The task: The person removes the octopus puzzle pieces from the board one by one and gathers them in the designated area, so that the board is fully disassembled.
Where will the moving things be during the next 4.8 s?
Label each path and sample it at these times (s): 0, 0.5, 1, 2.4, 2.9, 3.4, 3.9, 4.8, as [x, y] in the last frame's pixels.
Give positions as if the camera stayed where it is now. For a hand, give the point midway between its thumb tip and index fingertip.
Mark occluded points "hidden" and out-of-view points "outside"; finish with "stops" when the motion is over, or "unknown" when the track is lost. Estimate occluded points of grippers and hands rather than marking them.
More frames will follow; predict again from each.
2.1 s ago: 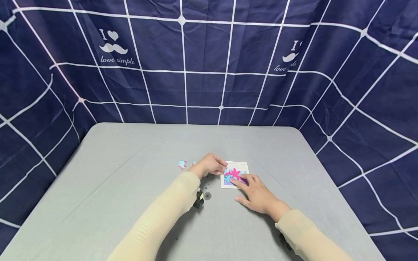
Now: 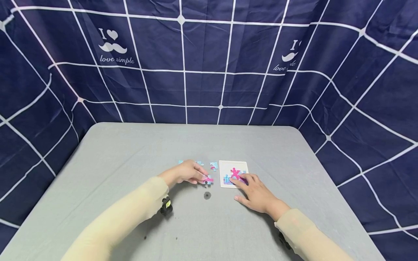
light blue puzzle piece with pink stripe: [208, 180] [196, 178] [186, 178] [180, 179] stops
left hand: [213, 178] [199, 177] [189, 177] [181, 175] [190, 175] [207, 176] [220, 173] [234, 168]

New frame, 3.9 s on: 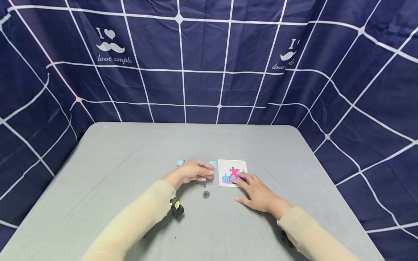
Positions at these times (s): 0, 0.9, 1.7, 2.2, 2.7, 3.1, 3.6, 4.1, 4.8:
bright pink puzzle piece: [234, 173] [234, 173] [234, 173] [234, 174] [234, 174] [235, 173] [234, 171] [223, 168] [207, 170]
left hand: [219, 172] [233, 167] [234, 169] [235, 169] [238, 172] [238, 172] [238, 169] [227, 166] [210, 168]

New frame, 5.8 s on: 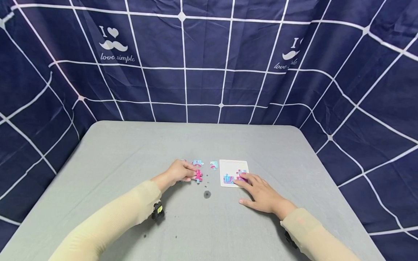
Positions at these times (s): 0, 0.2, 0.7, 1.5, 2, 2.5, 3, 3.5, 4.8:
left hand: [202, 174] [202, 175] [199, 175] [207, 173] [219, 173] [232, 170] [239, 168] [241, 168] [244, 171]

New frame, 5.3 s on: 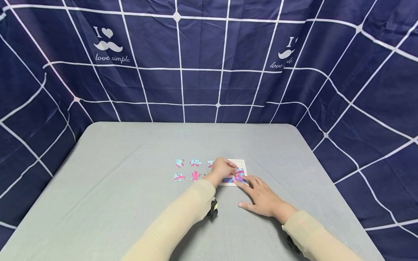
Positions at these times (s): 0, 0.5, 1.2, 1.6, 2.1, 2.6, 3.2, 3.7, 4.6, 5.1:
blue and purple puzzle piece with pink tentacle: [240, 172] [240, 171] [233, 168] [226, 169] [218, 172] [214, 175] [214, 178] stops
left hand: [244, 171] [243, 170] [236, 166] [230, 167] [221, 172] [218, 176] [216, 178] [214, 175] [227, 172] [231, 172]

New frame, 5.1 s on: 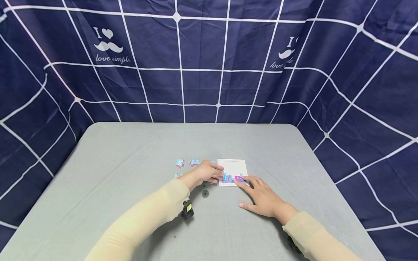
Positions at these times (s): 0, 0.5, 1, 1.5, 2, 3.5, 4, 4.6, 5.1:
blue and purple corner puzzle piece: [226, 178] [226, 177] [226, 178] [227, 177] [227, 177] [195, 177] [184, 185] [176, 189] [177, 190]
left hand: [231, 173] [231, 172] [231, 172] [231, 175] [232, 176] [201, 176] [188, 183] [181, 187] [181, 188]

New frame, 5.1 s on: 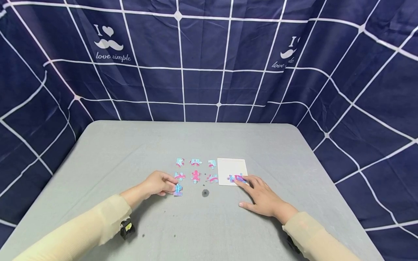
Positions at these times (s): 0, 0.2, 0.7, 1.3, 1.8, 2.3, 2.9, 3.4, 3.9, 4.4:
left hand: [182, 188] [180, 187] [181, 181] [193, 177] [209, 176] [221, 175] [231, 176] [233, 177] [235, 175] [237, 175]

